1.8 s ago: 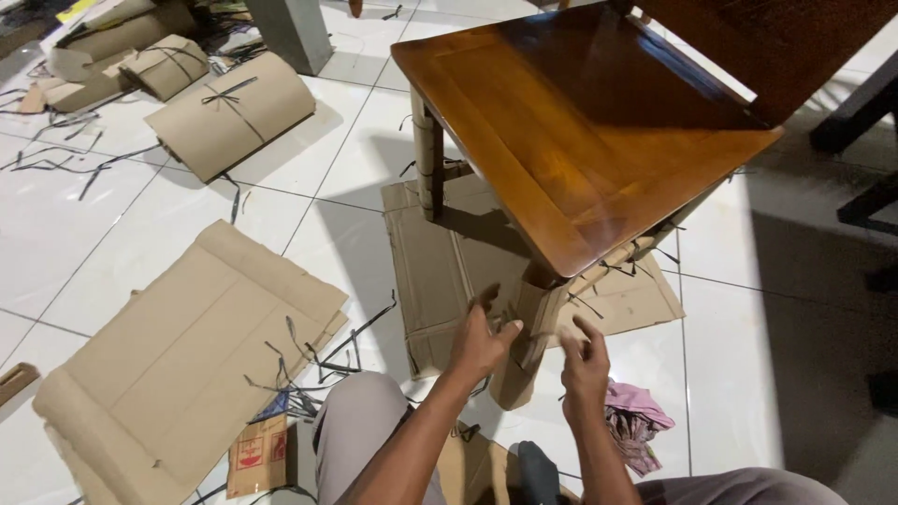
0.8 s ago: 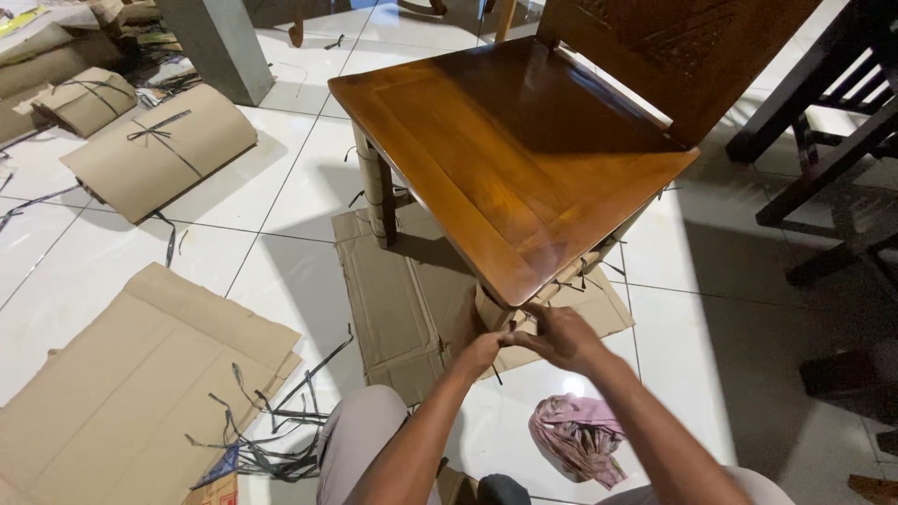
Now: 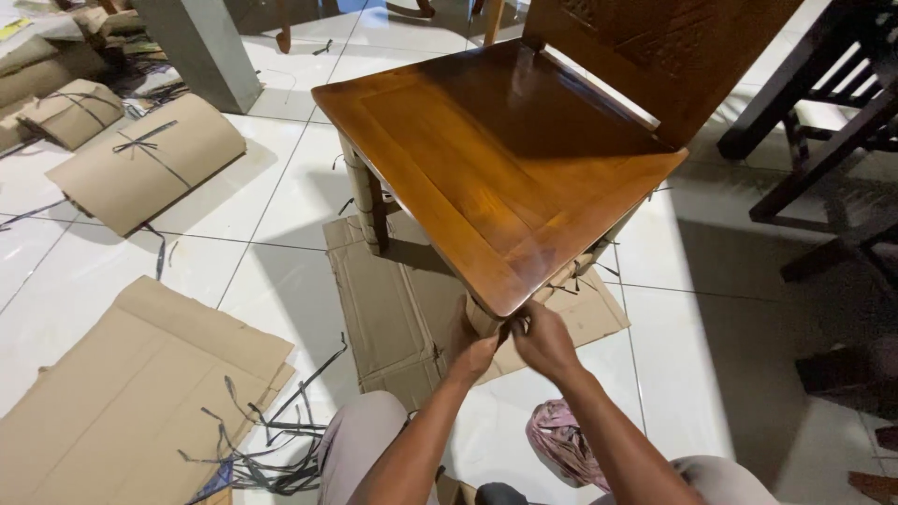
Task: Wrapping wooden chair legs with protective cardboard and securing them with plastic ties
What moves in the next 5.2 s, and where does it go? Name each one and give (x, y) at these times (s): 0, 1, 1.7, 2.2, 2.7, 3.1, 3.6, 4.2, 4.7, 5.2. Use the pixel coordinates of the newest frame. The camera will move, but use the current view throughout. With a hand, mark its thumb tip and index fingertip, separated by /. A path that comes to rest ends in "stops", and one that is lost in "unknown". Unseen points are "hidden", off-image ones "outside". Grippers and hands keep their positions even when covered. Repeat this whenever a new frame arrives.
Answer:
black plastic tie: (511, 325) (497, 325) (438, 321) (444, 341) (450, 344) (486, 335) (496, 344) (498, 351) (499, 353) (514, 332)
left hand: (522, 330)/(483, 288) (455, 287)/(487, 278) (446, 313)/(455, 321) (455, 328)/(463, 330) (465, 330)/(471, 337) (477, 336)/(484, 337) (486, 338)/(489, 343) (498, 345)/(497, 347) (498, 347)/(499, 351) (498, 349)/(497, 356)
right hand: (513, 325)/(510, 315) (480, 341)/(488, 330) (474, 337)/(490, 328) (476, 331)/(496, 322) (488, 337)/(508, 310) (505, 339)/(509, 338) (504, 356)/(506, 348) (500, 361)/(499, 365) (499, 366)/(492, 371) (516, 350)/(514, 340)

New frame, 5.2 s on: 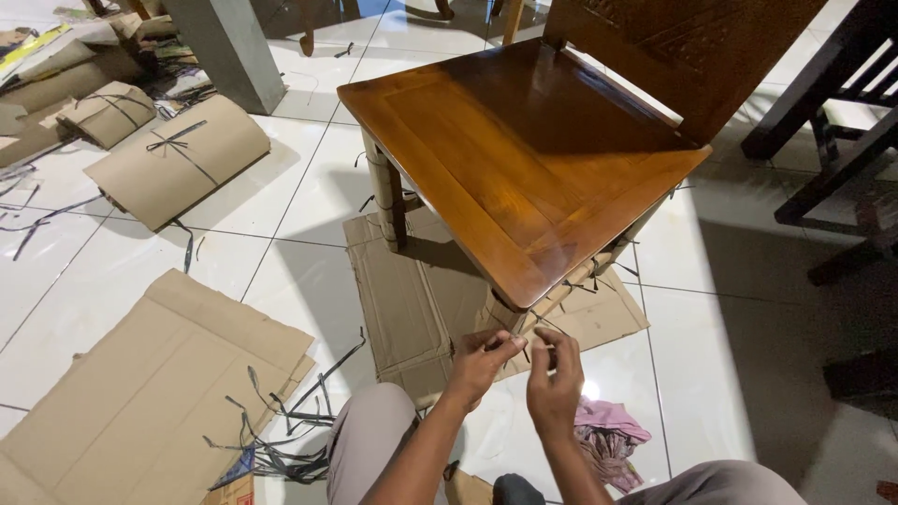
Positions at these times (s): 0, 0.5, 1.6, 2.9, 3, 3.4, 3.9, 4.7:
black plastic tie: (533, 328) (513, 331) (499, 326) (496, 330) (497, 330) (503, 333) (501, 332) (503, 321)
left hand: (518, 344)/(516, 351) (517, 347)/(509, 349) (494, 326)/(495, 334) (474, 324)/(485, 326) (474, 324)/(491, 325) (490, 335)/(498, 328) (491, 341)/(493, 327) (467, 344)/(470, 329)
right hand: (535, 345)/(534, 336) (511, 332)/(517, 335) (509, 332)/(505, 334) (503, 345)/(506, 342) (501, 342)/(506, 341) (512, 338)/(516, 332) (509, 344)/(507, 337) (521, 332)/(524, 333)

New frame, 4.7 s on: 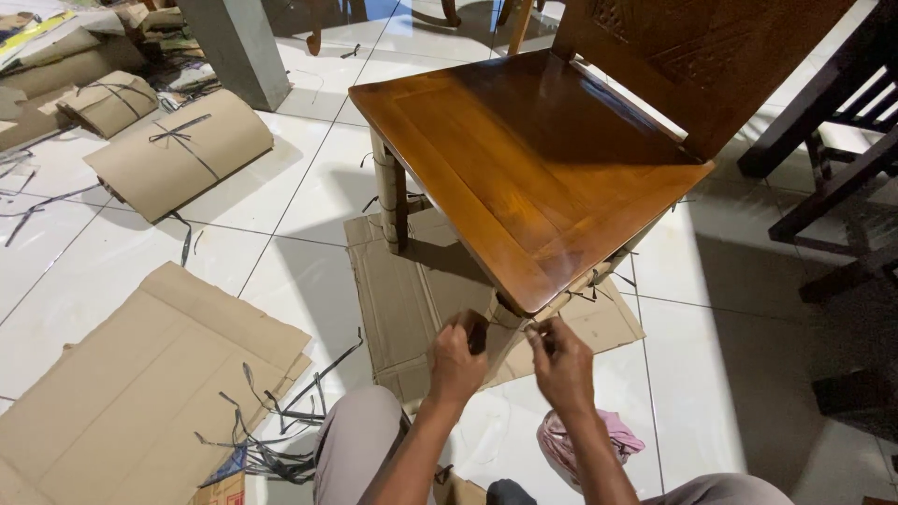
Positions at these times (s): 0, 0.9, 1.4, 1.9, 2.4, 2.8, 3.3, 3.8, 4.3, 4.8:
left hand: (474, 347)/(477, 332) (501, 337)/(507, 337) (495, 326)/(499, 333) (500, 331)/(504, 329) (498, 330)/(499, 328) (513, 339)/(501, 327) stops
right hand: (528, 337)/(531, 338) (523, 352)/(518, 343) (529, 345)/(521, 346) (532, 347)/(517, 344) (527, 339)/(528, 339) (526, 342)/(530, 332) (524, 348)/(525, 341) (520, 352)/(524, 356) (525, 347)/(526, 335) (525, 346)/(528, 332)

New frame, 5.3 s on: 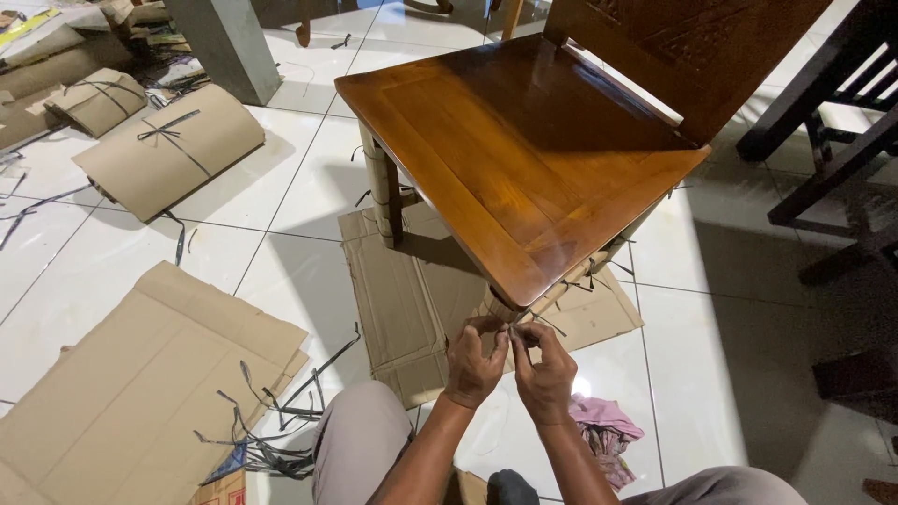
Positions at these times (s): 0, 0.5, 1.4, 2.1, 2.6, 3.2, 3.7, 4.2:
left hand: (500, 331)/(491, 319) (502, 332)/(494, 322) (500, 333)/(488, 323) (498, 339)/(500, 336) (497, 335)/(496, 330) (495, 329)/(492, 326) (493, 329)/(490, 322) (502, 331)/(509, 335)
right hand: (515, 338)/(522, 328) (514, 340)/(516, 327) (507, 340)/(510, 330) (507, 342)/(505, 335) (507, 343)/(508, 332) (512, 347)/(510, 349) (511, 353)/(510, 354) (510, 359)/(510, 357)

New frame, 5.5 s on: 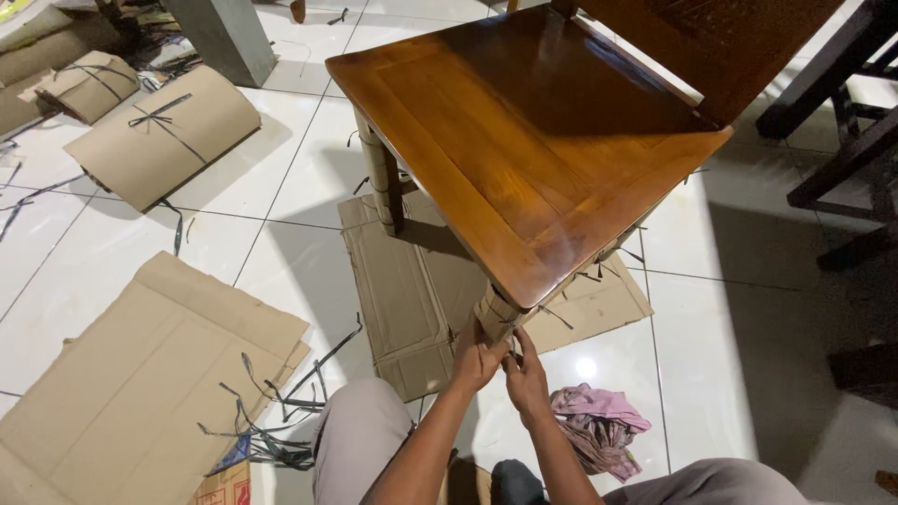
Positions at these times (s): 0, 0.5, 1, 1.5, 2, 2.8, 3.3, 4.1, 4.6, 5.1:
black plastic tie: hidden hidden hidden (457, 408) (429, 426) (430, 424) (414, 432) (439, 427) (437, 395) (555, 400)
left hand: (505, 344)/(494, 308) (513, 335)/(510, 313) (508, 339)/(474, 291) (445, 371)/(440, 351) (369, 442)/(360, 426) (369, 443)/(358, 432) (292, 400)/(289, 389) (434, 451)/(435, 440) (421, 380)/(422, 378) (492, 352)/(463, 316)
right hand: (507, 358)/(516, 328) (503, 364)/(515, 324) (486, 394)/(497, 361) (460, 424)/(466, 403) (420, 456)/(420, 439) (427, 448)/(423, 437) (420, 446)/(418, 436) (442, 388)/(429, 389) (448, 409)/(445, 413) (568, 385)/(559, 385)

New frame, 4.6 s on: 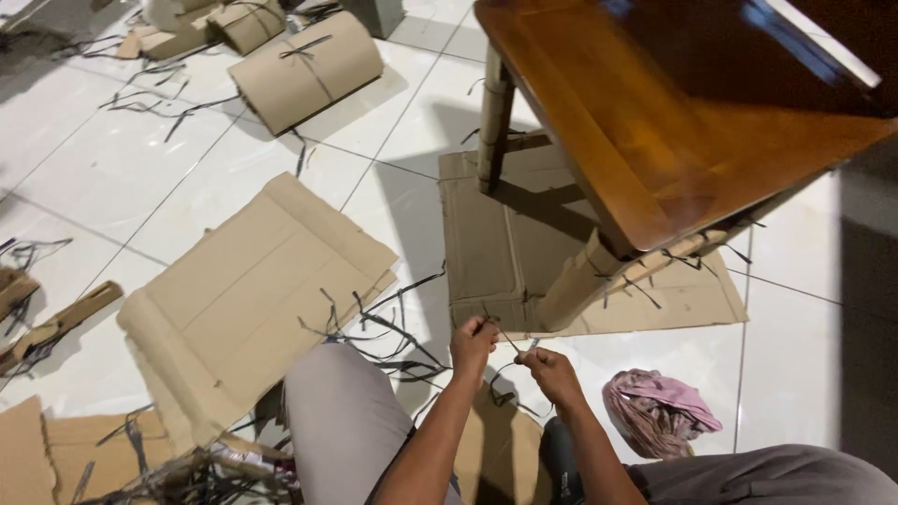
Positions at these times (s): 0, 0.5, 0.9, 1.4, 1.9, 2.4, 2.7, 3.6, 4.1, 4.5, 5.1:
black plastic tie: (511, 345) (627, 378) (610, 326) (560, 327) (561, 312) (559, 307) (554, 306) (568, 324) (554, 327) (557, 328) (550, 336)
left hand: (497, 329)/(497, 328) (572, 317)/(550, 279) (584, 310)/(558, 280) (567, 295)/(567, 271) (582, 266)/(585, 287) (565, 286)/(569, 279) (537, 289)/(538, 290) (563, 316)/(565, 316) (561, 317)/(562, 319) (557, 322)/(559, 322) (550, 342)/(552, 338)
right hand: (520, 359)/(517, 362) (644, 367)/(634, 365) (624, 321)/(619, 316) (571, 309)/(597, 289) (568, 311)/(581, 291) (569, 305)/(584, 294) (571, 304)/(590, 293) (574, 340)/(577, 327) (542, 357)/(543, 341) (558, 349)/(563, 335) (554, 327)/(556, 324)

